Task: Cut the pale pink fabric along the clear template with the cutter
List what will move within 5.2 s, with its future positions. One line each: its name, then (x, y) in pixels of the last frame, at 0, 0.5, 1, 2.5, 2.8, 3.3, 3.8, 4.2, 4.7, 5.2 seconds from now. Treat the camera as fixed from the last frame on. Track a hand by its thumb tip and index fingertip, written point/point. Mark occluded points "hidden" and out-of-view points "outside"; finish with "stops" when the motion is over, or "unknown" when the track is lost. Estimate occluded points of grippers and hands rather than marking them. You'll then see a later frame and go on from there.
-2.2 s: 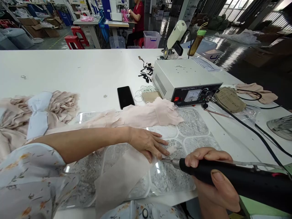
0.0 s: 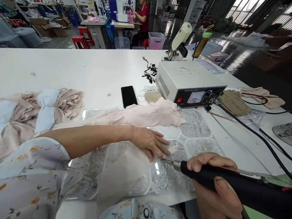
black handheld cutter with metal tip: (233, 182) (235, 182) (269, 207) (247, 185) (244, 181) (245, 180) (250, 179) (244, 174) (240, 171) (238, 171)
pale pink fabric piece: (122, 173) (121, 173) (120, 182) (145, 176) (145, 175) stops
left hand: (151, 162)/(155, 165) (152, 162)/(157, 164) (164, 167)/(166, 161) (147, 164)/(149, 165) (146, 163)/(151, 165) (146, 163)/(150, 165) (148, 162)/(151, 165) stops
right hand: (218, 176)/(214, 168) (218, 174)/(215, 167) (269, 202)/(269, 191) (231, 172)/(227, 162) (228, 168)/(222, 159) (229, 169)/(222, 161) (236, 168)/(230, 160) (228, 165)/(227, 158) (225, 162)/(223, 159) (221, 159)/(219, 156)

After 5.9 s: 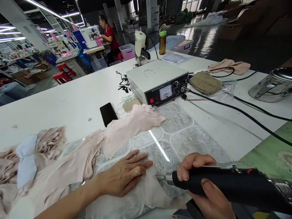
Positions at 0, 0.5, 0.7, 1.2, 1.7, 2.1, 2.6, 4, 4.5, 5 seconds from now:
black handheld cutter with metal tip: (221, 183) (226, 194) (224, 195) (213, 175) (209, 172) (211, 177) (210, 176) (223, 198) (210, 185) (208, 182)
pale pink fabric piece: (133, 196) (132, 198) (131, 198) (131, 197) (132, 198) (131, 198) (131, 198) (127, 189) stops
left hand: (138, 178)/(147, 176) (140, 180)/(154, 173) (140, 181)/(153, 176) (139, 181)/(153, 177) (139, 180)/(153, 177) (139, 180)/(152, 177) (139, 180)/(152, 177) (141, 184)/(151, 181) stops
right hand: (207, 176)/(199, 170) (210, 189)/(202, 182) (213, 189)/(204, 183) (199, 168)/(197, 161) (192, 165)/(191, 162) (200, 172)/(196, 166) (197, 171)/(194, 166) (215, 193)/(208, 186) (198, 182)/(196, 174) (194, 178)/(193, 173)

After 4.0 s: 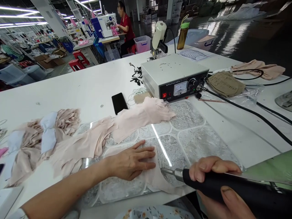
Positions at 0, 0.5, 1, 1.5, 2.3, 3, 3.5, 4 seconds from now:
black handheld cutter with metal tip: (233, 187) (221, 175) (219, 172) (219, 177) (237, 183) (235, 186) (236, 190) (235, 190)
pale pink fabric piece: (132, 170) (132, 171) (133, 171) (133, 171) (128, 160) (126, 159) stops
left hand: (145, 168)/(155, 168) (145, 168)/(155, 168) (145, 168)/(155, 168) (144, 167)/(155, 168) (143, 172)/(151, 165) (147, 186)/(155, 175) (149, 186)/(156, 174) (149, 189)/(156, 176)
right hand: (225, 182)/(218, 176) (208, 170)/(206, 164) (204, 167)/(203, 162) (206, 171)/(204, 167) (222, 174)/(216, 166) (219, 177)/(212, 169) (220, 182)/(213, 173) (220, 182)/(214, 172)

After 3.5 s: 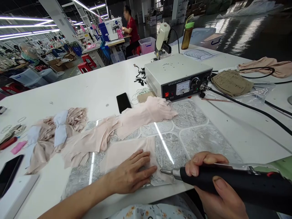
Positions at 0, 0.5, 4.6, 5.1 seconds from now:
black handheld cutter with metal tip: (230, 181) (229, 181) hidden (210, 157)
left hand: (149, 180)/(157, 168) (150, 182)/(157, 170) (155, 192)/(159, 173) (155, 188)/(159, 174)

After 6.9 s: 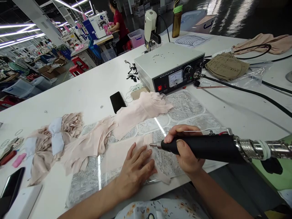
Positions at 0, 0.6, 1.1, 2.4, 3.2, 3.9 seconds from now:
black handheld cutter with metal tip: (205, 148) (218, 176) (217, 188) (204, 181) (205, 175) (200, 168)
pale pink fabric piece: (122, 153) (118, 156) (116, 157) (115, 157) stops
left hand: (154, 167)/(153, 162) (156, 170)/(153, 164) (158, 172)/(153, 165) (160, 173)/(153, 164) stops
right hand: (178, 140)/(180, 132) (214, 171)/(207, 163) (217, 188)/(208, 176) (194, 174)/(194, 171) (189, 170)/(192, 168) (183, 162)/(186, 161)

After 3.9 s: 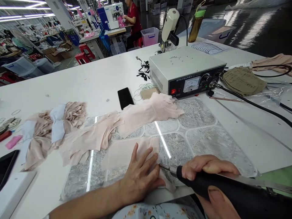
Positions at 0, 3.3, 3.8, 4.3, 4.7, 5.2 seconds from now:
black handheld cutter with metal tip: (228, 187) hidden hidden hidden outside (286, 177)
pale pink fabric piece: (126, 155) (100, 178) (100, 178) (100, 178) hidden hidden
pale pink fabric piece: hidden (144, 115) (143, 131) (134, 154) (147, 176) (146, 174)
left hand: (166, 180)/(159, 169) (142, 126)/(141, 121) (134, 145)/(133, 149) (153, 167)/(161, 150) (163, 169)/(178, 158) (163, 168)/(176, 155)

